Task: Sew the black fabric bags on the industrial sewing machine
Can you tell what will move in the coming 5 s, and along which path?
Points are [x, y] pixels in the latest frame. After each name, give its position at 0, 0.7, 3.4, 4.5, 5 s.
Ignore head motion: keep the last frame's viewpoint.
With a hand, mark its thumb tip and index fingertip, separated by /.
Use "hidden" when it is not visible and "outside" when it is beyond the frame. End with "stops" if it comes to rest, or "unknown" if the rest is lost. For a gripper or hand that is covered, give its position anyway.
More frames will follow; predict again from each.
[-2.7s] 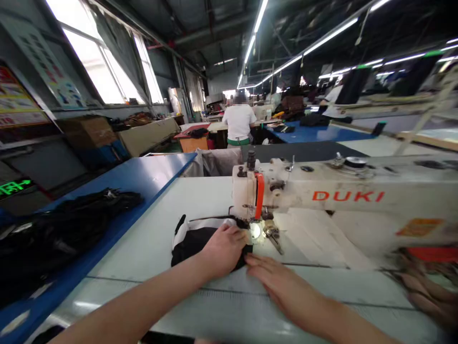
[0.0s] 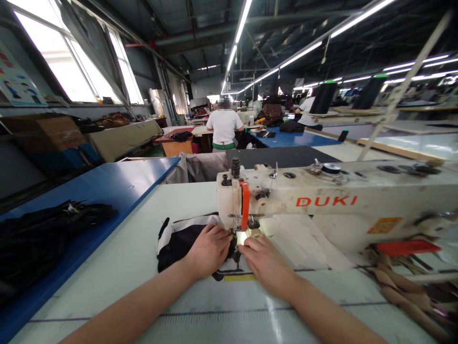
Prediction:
black fabric bag with white lining: [186, 243] [153, 304] outside hidden hidden
left hand: [230, 244]/[236, 240] [207, 336]/[222, 316] outside outside/[191, 337] outside
right hand: [246, 254]/[239, 253] [236, 286]/[221, 281] unknown

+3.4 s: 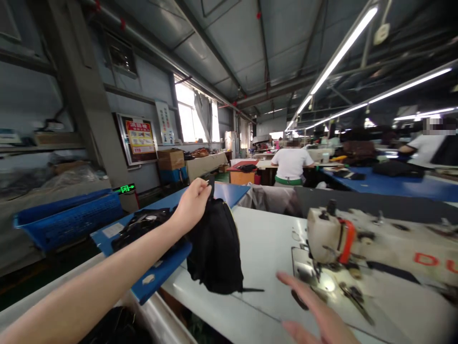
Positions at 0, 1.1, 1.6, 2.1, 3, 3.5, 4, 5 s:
black fabric bag with zipper: hidden outside outside outside outside outside [274, 297] [267, 264]
left hand: [209, 187]/[208, 193] outside/[298, 324] [301, 330]/[298, 337] outside [292, 313]/[282, 270] [303, 326]/[293, 308] [269, 272]/[267, 267] [284, 290]/[295, 289]

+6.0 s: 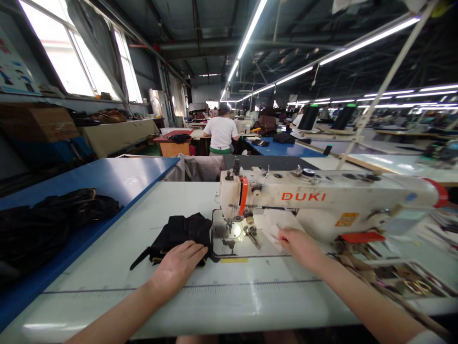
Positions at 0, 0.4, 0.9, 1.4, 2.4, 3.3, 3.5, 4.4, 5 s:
black fabric bag with zipper: [182, 236] [181, 237] [180, 236] [181, 234] [202, 231] stops
translucent white paper piece: [276, 229] [284, 222] [225, 244] [227, 250] [232, 248] [233, 249] [233, 249] [233, 249] hidden
left hand: [195, 256]/[208, 250] [197, 257]/[208, 250] [194, 255]/[206, 246] [195, 252]/[207, 242] [221, 257]/[228, 248] [226, 258]/[230, 254] [225, 258]/[230, 252] [226, 259]/[230, 253] [222, 260]/[230, 255]
right hand: [282, 240]/[284, 247] [294, 226]/[292, 229] [233, 251]/[234, 257] [242, 256]/[231, 252] [240, 257]/[231, 257] [238, 254]/[231, 256] [239, 253]/[232, 255] [239, 257]/[235, 262] [239, 258]/[230, 258]

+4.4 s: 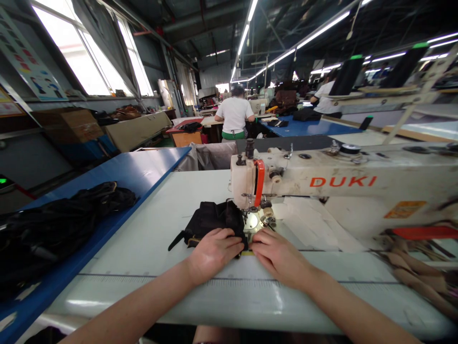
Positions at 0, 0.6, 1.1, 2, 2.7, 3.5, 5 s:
black fabric bag with zipper: [213, 224] [213, 223] [212, 224] [215, 214] [215, 212] [215, 211] [211, 208]
translucent white paper piece: [248, 242] hidden hidden hidden hidden hidden [247, 226]
left hand: [241, 253]/[245, 246] [236, 254]/[245, 248] [236, 252]/[244, 247] [242, 233]/[245, 229] [240, 232]/[246, 227] [239, 228]/[246, 225] [226, 225]/[240, 218]
right hand: [256, 251]/[252, 256] [256, 252]/[246, 251] [256, 251]/[246, 252] [255, 232]/[250, 233] [255, 232]/[251, 234] [255, 232]/[252, 235] [259, 229]/[252, 231]

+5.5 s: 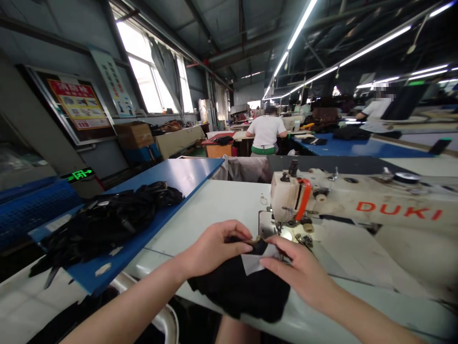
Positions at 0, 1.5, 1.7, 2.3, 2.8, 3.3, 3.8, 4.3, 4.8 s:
black fabric bag with zipper: [242, 282] [220, 278] [219, 275] [220, 271] [219, 271] [222, 270] [226, 263] [234, 249] [234, 248]
translucent white paper piece: hidden hidden hidden hidden hidden hidden hidden [340, 247] [355, 247]
left hand: [251, 249]/[251, 240] [257, 246]/[249, 252] [258, 241]/[248, 249] [258, 248]/[257, 250] [251, 249]/[259, 242] [255, 250]/[255, 252] [258, 242]/[256, 245] [266, 233]/[265, 235] [266, 233]/[264, 235]
right hand: [261, 260]/[260, 255] [255, 249]/[253, 256] [257, 249]/[256, 259] [262, 252]/[260, 263] [259, 253]/[256, 263] [262, 254]/[260, 264] [294, 249]/[288, 254] [350, 258]/[348, 264] [364, 250]/[361, 256]

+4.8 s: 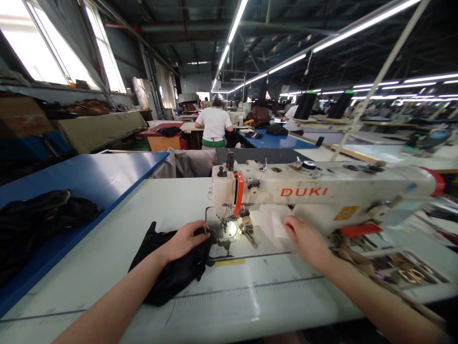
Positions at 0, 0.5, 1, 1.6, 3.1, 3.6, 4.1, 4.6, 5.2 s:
black fabric bag with zipper: [172, 264] [172, 264] [171, 266] [183, 274] [186, 273] [185, 273] [186, 273] [185, 275] [185, 283]
translucent white paper piece: [281, 225] [245, 253] [221, 238] [231, 246] hidden hidden hidden hidden hidden
left hand: [209, 234]/[209, 235] [208, 235]/[207, 235] [206, 236]/[208, 236] [217, 239]/[219, 238] [221, 242]/[224, 242] [223, 243]/[225, 240] [218, 251]/[227, 248] [223, 241]/[219, 237] unknown
right hand: [287, 226]/[285, 231] [255, 253]/[254, 261] [231, 248]/[228, 252] [235, 260]/[226, 256] [236, 250]/[229, 253] [234, 253]/[228, 255] stops

